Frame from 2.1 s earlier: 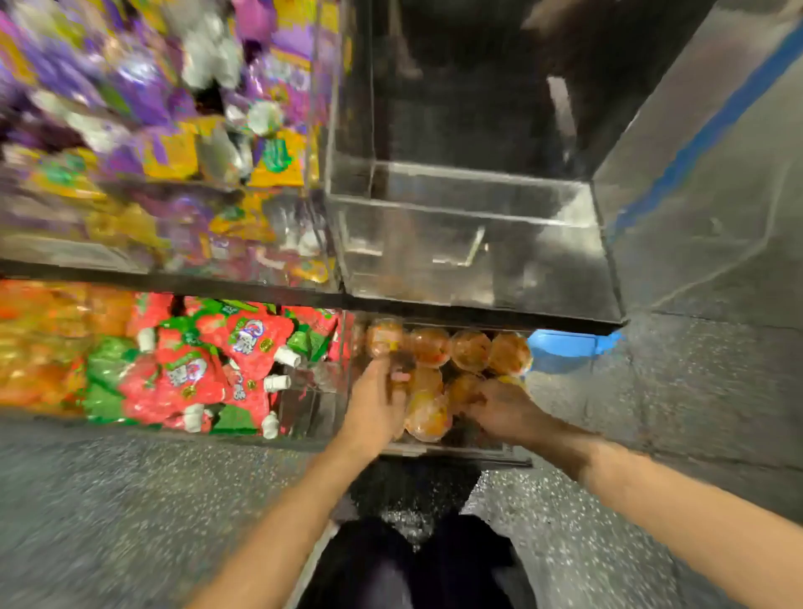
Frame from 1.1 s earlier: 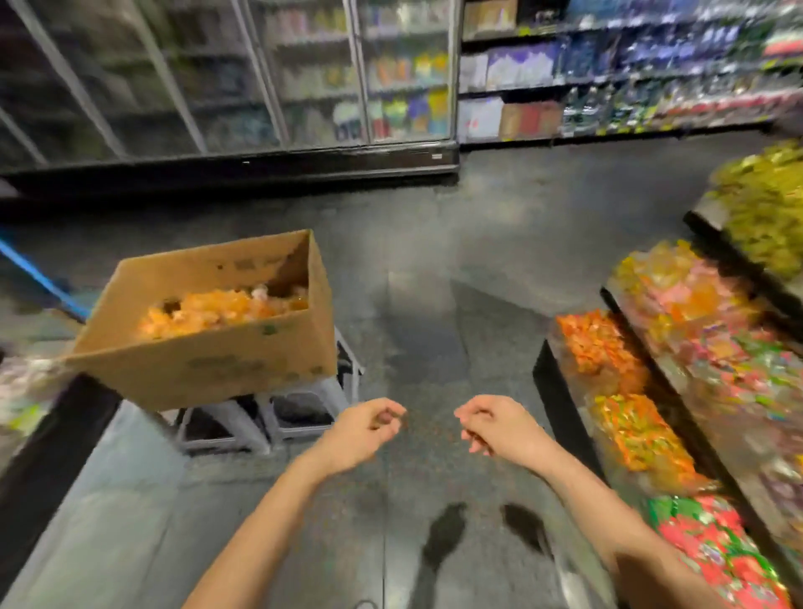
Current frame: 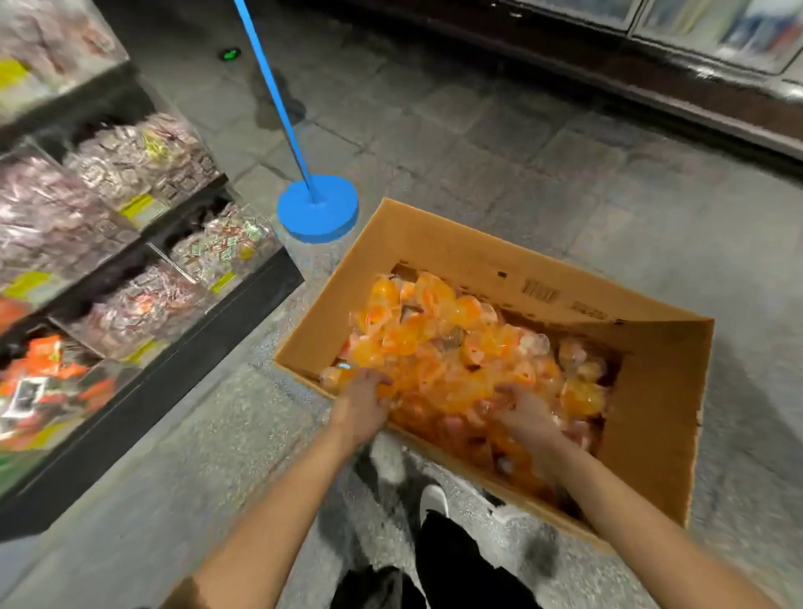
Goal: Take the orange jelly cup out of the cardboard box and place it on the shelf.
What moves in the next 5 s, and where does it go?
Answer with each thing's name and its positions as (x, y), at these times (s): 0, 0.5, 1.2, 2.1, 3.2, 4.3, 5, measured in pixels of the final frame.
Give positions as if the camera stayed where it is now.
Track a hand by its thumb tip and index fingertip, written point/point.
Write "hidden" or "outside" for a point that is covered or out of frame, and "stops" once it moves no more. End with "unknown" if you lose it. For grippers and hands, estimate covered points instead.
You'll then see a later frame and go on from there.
orange jelly cup: hidden (389, 372) (392, 369) (399, 379) hidden hidden outside
orange jelly cup: hidden hidden (426, 355) (474, 377) hidden hidden outside
left hand: (382, 394)/(390, 378) (404, 387)/(380, 350) (414, 385)/(380, 345) (418, 396)/(393, 357) unknown
right hand: (485, 408)/(491, 394) (434, 391)/(433, 402) (430, 374)/(431, 359) (456, 390)/(486, 371) unknown

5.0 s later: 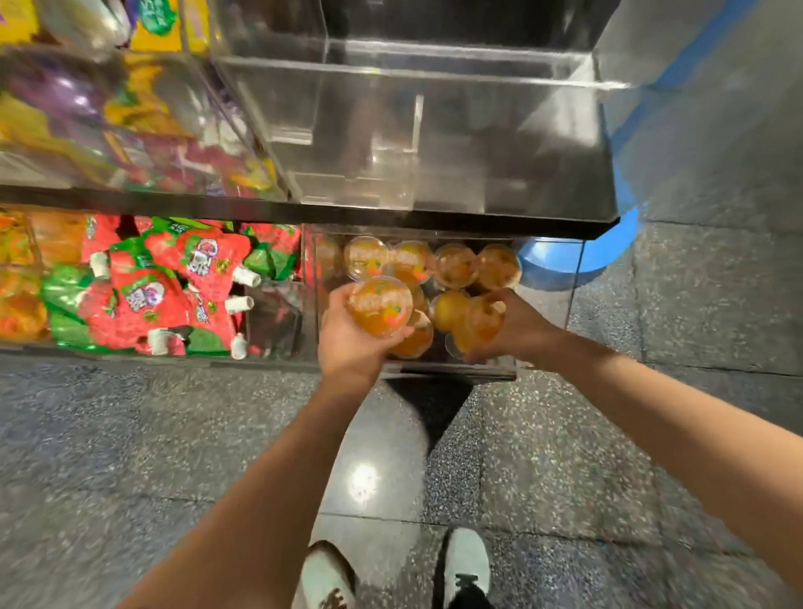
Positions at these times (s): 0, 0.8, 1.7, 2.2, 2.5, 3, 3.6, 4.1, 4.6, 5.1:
orange jelly cup: (380, 306) (379, 317) (492, 364) (507, 327) (498, 343) (496, 347) hidden hidden hidden hidden
orange jelly cup: (477, 324) (454, 344) (456, 340) (456, 340) (456, 340) (456, 340) hidden hidden hidden hidden
left hand: (424, 331)/(366, 291) (410, 323)/(355, 304) (532, 414)/(473, 304) (414, 334)/(404, 330) (430, 330)/(404, 338) (416, 368)/(404, 333) unknown
right hand: (464, 362)/(473, 303) (454, 341)/(471, 335) (478, 419)/(474, 333) (511, 360)/(496, 301) (512, 357)/(494, 319) (523, 345)/(494, 327) unknown

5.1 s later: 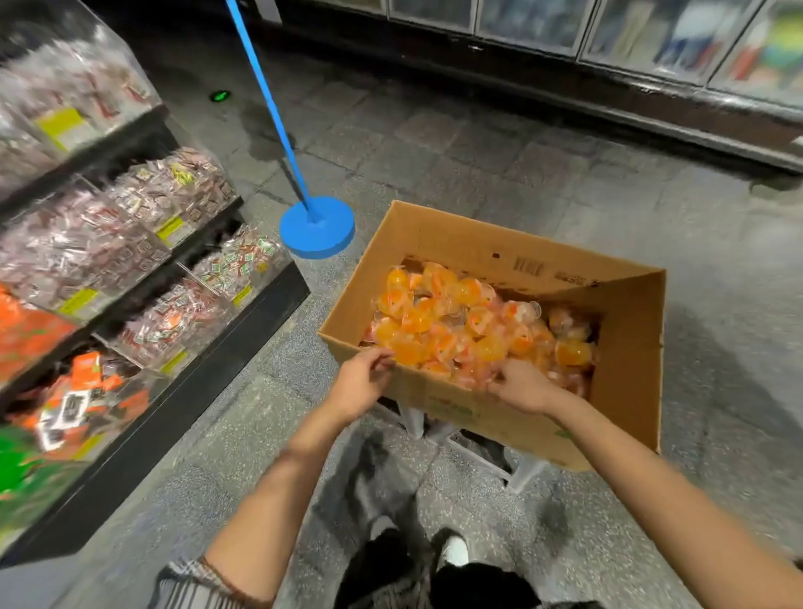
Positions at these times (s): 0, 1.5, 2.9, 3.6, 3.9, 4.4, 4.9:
orange jelly cup: hidden (379, 320) (597, 377) outside hidden hidden outside
orange jelly cup: hidden hidden (659, 427) outside hidden hidden outside
left hand: (387, 366)/(395, 354) (390, 331)/(372, 305) (610, 423)/(605, 367) outside unknown
right hand: (480, 381)/(474, 380) (438, 345)/(441, 334) (623, 407)/(693, 405) unknown

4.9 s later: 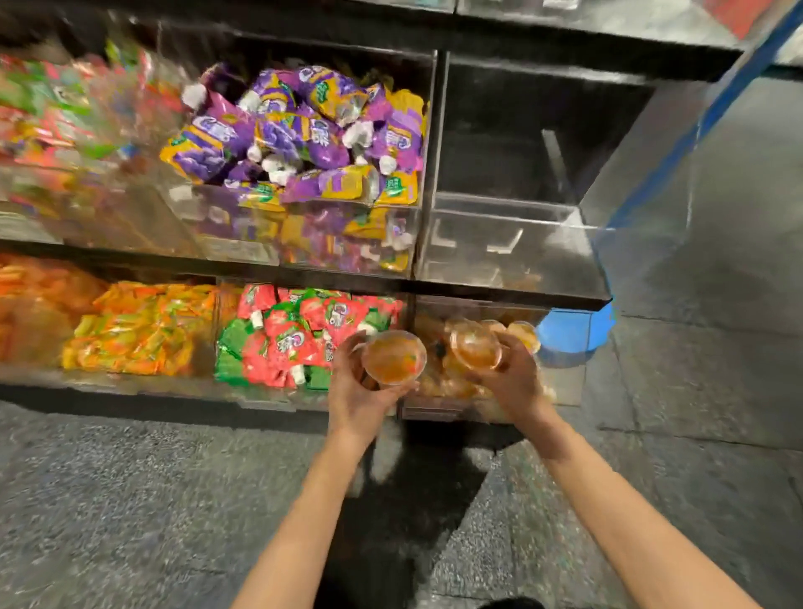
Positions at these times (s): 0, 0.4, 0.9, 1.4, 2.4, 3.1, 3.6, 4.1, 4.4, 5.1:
orange jelly cup: (394, 358) (394, 378) (423, 415) (446, 427) (466, 347) (464, 358) stops
orange jelly cup: (474, 348) (435, 315) (436, 306) (433, 320) (426, 359) (428, 321) (428, 325) (427, 320) stops
left hand: (412, 393)/(369, 338) (410, 374)/(381, 335) (436, 393)/(410, 353) (457, 407)/(434, 366) (407, 345)/(399, 326) (406, 346)/(397, 325) (406, 346)/(400, 326) (408, 347)/(402, 330) stops
right hand: (461, 377)/(483, 342) (423, 341)/(440, 314) (429, 335)/(458, 306) (444, 389)/(444, 372) (477, 314)/(494, 306) (432, 313)/(432, 320) (416, 303)/(415, 339) (409, 340)/(426, 338) (408, 336)/(426, 335) (406, 340)/(427, 329)

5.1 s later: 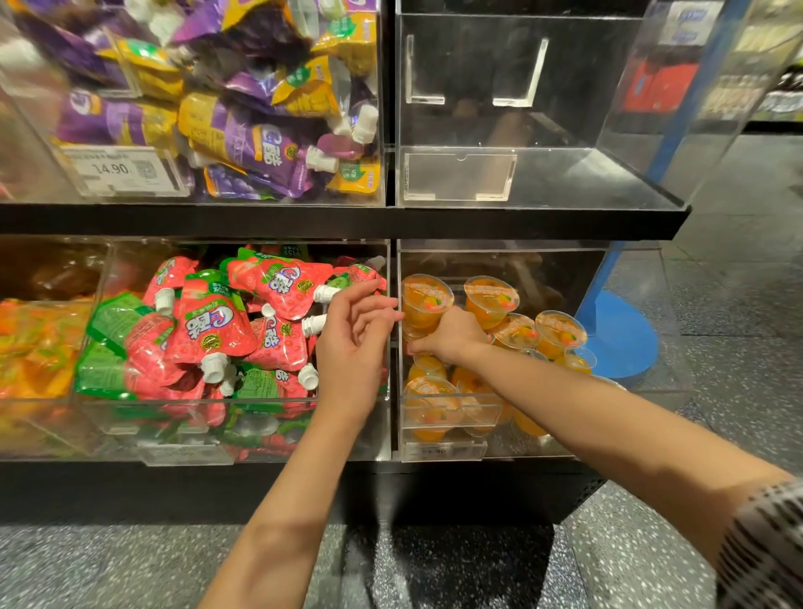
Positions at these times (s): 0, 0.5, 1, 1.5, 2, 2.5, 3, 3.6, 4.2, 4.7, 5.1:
orange jelly cup: (489, 301) (489, 301) (489, 301) (489, 301) (489, 301) (490, 306) (476, 303) (462, 233) hidden hidden hidden
right hand: (400, 346)/(429, 333) (400, 341)/(432, 336) (395, 324)/(432, 325) (416, 313)/(420, 318) (421, 297)/(428, 312) (504, 300)/(509, 326) (476, 298)/(478, 314) (497, 276)/(496, 280) unknown

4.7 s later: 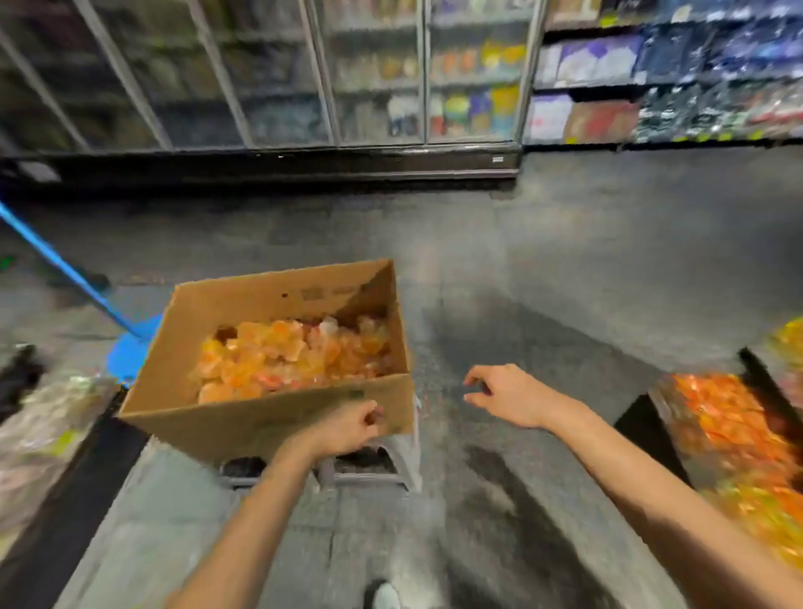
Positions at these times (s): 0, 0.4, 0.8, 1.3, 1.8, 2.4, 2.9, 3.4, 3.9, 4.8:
orange jelly cup: hidden hidden hidden (240, 378) (248, 378) (247, 378) (256, 342) (402, 331) outside outside
orange jelly cup: hidden hidden (331, 386) (331, 386) (331, 386) (335, 389) (299, 325) (444, 371) outside outside
left hand: (388, 427)/(384, 421) (244, 383)/(249, 374) (239, 379)/(235, 387) (242, 369)/(237, 375) (260, 371)/(247, 365) (258, 384)/(233, 366) (271, 347)/(248, 331) (412, 353)/(407, 319) outside outside
right hand: (464, 394)/(464, 386) (317, 353)/(319, 355) unknown

